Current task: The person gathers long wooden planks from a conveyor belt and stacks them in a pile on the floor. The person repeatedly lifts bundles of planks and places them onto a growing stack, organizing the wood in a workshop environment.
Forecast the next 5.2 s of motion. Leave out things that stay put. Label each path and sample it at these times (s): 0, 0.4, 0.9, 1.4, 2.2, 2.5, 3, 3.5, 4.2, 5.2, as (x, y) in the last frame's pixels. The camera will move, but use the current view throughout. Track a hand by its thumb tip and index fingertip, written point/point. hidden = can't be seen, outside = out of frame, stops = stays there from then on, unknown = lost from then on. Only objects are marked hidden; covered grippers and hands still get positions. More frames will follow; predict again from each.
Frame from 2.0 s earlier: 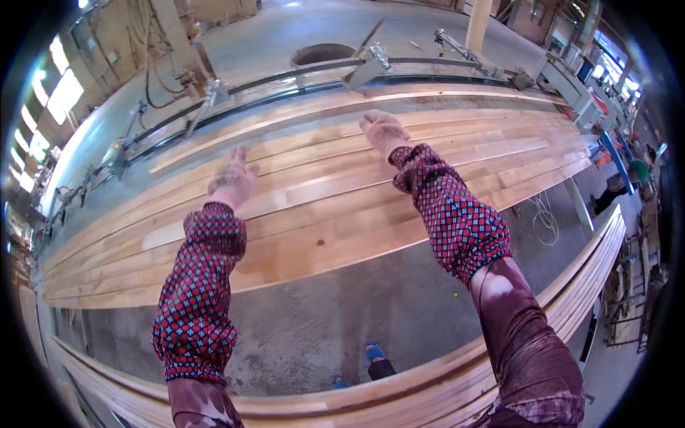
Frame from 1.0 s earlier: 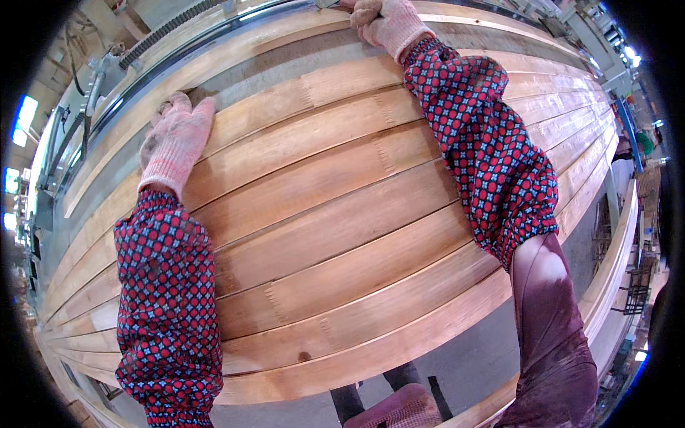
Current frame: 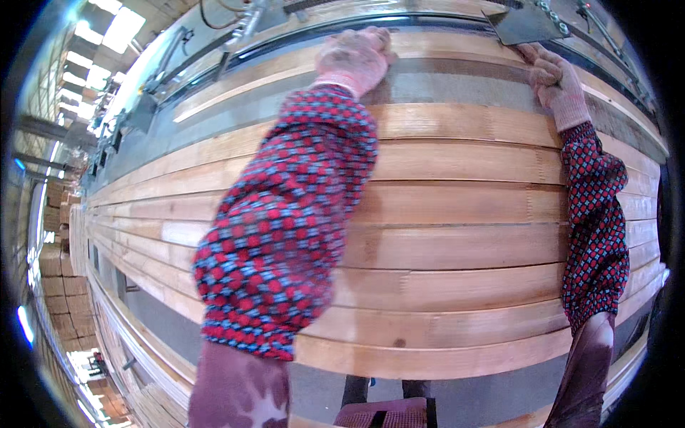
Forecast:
long pale wooden plank: (449, 45) (439, 48) (419, 44) (401, 43) (452, 34) (500, 35) (490, 16) (482, 27) stops
long wooden plank: (428, 327) (428, 327) (428, 327) (428, 327) (428, 327) (428, 327) (428, 327) (428, 327) (428, 327) (383, 253)
bundle of long wooden planks: (428, 182) (428, 182) (428, 182) (428, 182) (428, 182) (428, 182) (428, 182) (466, 161) (422, 101) (422, 101)
left hand: (389, 55)/(382, 41) (256, 55)/(212, 67) (256, 55)/(243, 66) (267, 50)/(254, 59) (281, 84)/(274, 68) (295, 76)/(290, 59) (285, 63)/(293, 50) (301, 82)/(297, 66) (349, 266)/(325, 225) (293, 352)/(289, 321)
right hand: (539, 47)/(527, 43) (543, 46)/(540, 47) (449, 73)/(454, 40) (409, 43)/(420, 45) (473, 43)/(475, 40) (465, 34)/(468, 31) (464, 17)/(466, 14) (455, 202)/(470, 132) (435, 184)/(465, 133) (495, 291)/(491, 267)

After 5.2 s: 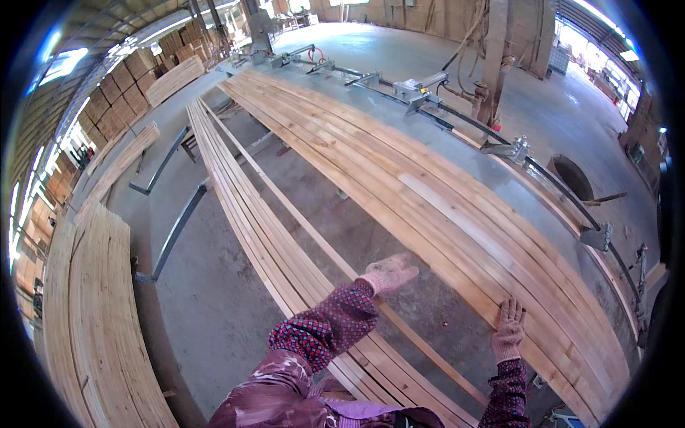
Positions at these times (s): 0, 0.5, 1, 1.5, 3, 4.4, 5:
long knotted wooden plank: (369, 291) (345, 301) (351, 288) (342, 284) (341, 273) (339, 275) (329, 280)
long wooden plank: (455, 273) (427, 271) (414, 248) stops
left hand: (415, 269)/(408, 260) (373, 315)/(365, 313) (288, 290)/(263, 274) (280, 285)/(264, 264) (278, 254)/(259, 226) (301, 261)/(296, 232) (322, 269)/(320, 259)
right hand: (496, 323)/(507, 299) (486, 337)/(503, 313) (410, 359)/(420, 346) (408, 353)/(417, 341) (429, 348)/(430, 350) (424, 348)/(426, 350) (422, 344)/(427, 341)

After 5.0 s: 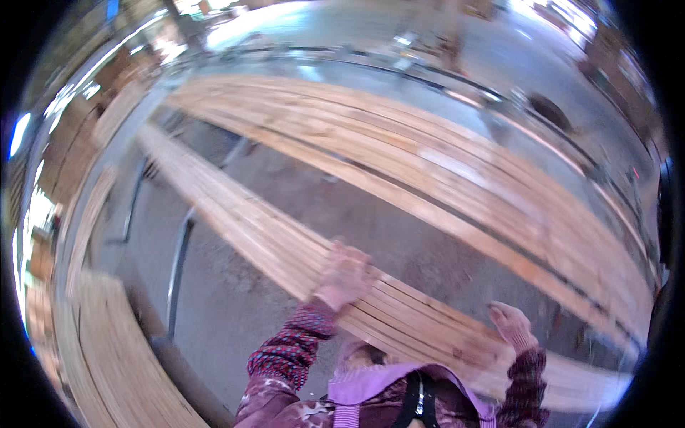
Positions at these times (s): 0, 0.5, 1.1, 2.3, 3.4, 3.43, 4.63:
long knotted wooden plank: (396, 287) (350, 273) (328, 264) (328, 264) hidden hidden hidden
long wooden plank: (439, 219) (432, 219) (394, 224) (349, 260) hidden hidden hidden
long wooden plank: (449, 200) (449, 200) (438, 193) (359, 252) hidden hidden hidden
bundle of long wooden planks: (460, 166) (460, 166) (460, 166) (460, 166) (523, 199) (524, 200) (516, 216)
left hand: (373, 273)/(364, 263) (394, 267)/(388, 247) (412, 246)/(412, 220) (402, 274)/(396, 239) (430, 228)/(438, 191) (430, 226)/(441, 190) (432, 212)/(452, 172)
right hand: (491, 311)/(491, 306) (483, 260)/(489, 252) (481, 231)/(489, 219) (424, 299)/(429, 293) (509, 228)/(511, 222) (504, 228)/(506, 223) (496, 205)/(497, 200)

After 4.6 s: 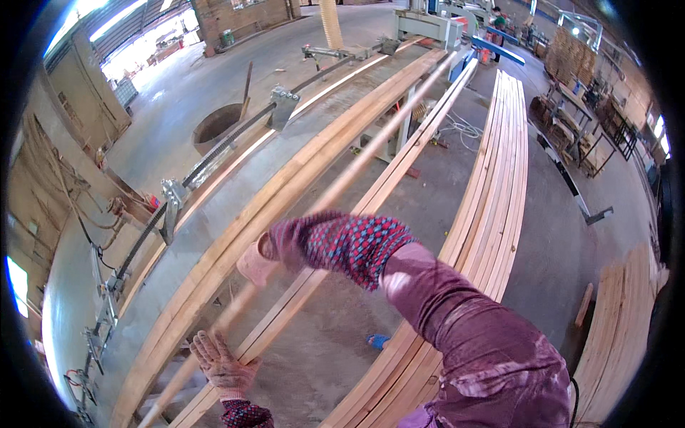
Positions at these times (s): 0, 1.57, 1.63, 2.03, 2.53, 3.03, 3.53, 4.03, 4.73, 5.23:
bundle of long wooden planks: (278, 251) (237, 360) (243, 366) (284, 400) (319, 360) (360, 304) (363, 289) (363, 289) (357, 286) (343, 283)
left hand: (255, 358)/(215, 332) (279, 359)/(240, 332) (283, 365)/(244, 340) (321, 391)/(282, 370) (320, 391)/(284, 373) (307, 396)/(279, 382) (301, 397)/(271, 378) (284, 395)/(265, 376) (300, 396)/(268, 377) (304, 396)/(266, 376)
right hand: (261, 274)/(257, 269) (298, 331)/(258, 304) (310, 339)/(267, 309) (360, 357)/(307, 334) (344, 374)/(316, 350) (347, 380)/(305, 349) (341, 377)/(300, 348) (340, 379)/(298, 349) (338, 378)/(297, 346) (280, 348)/(292, 326)

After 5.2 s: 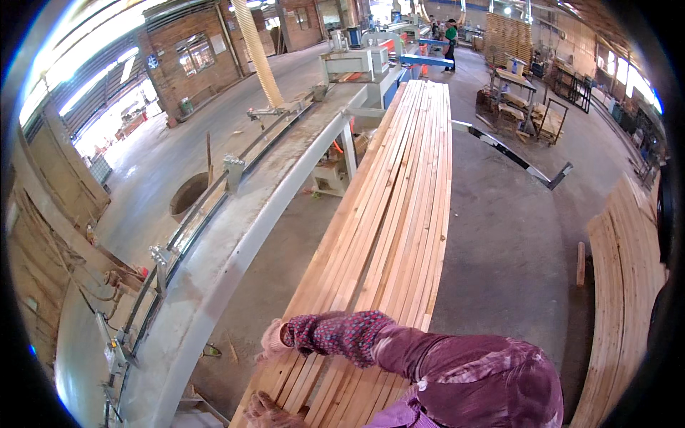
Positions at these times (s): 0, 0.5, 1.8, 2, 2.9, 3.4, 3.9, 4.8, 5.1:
bundle of long wooden planks: (312, 305) (322, 304) (318, 308) (315, 309) (315, 314) (311, 317) (314, 313) (309, 319) (314, 314)
right hand: (264, 362)/(273, 345) (284, 376)/(287, 354) (307, 391)/(268, 366) (293, 389)/(259, 369) (341, 399)/(332, 382) (349, 381)/(340, 363) (341, 388)/(335, 368) stops

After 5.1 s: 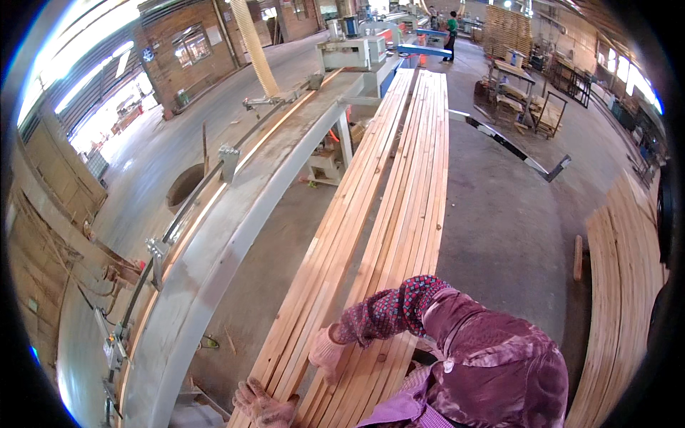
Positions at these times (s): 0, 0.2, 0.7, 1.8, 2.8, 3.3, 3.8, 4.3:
bundle of long wooden planks: (307, 305) (306, 306) (307, 306) (269, 397) (264, 406) (260, 408) (259, 405) (259, 390)
right hand: (333, 384)/(326, 364) (317, 386)/(304, 373) (276, 360)/(276, 337) (247, 332)/(252, 320) (263, 347)/(267, 331) (269, 352)/(271, 339) (274, 344)/(276, 332) (268, 347)/(265, 336)

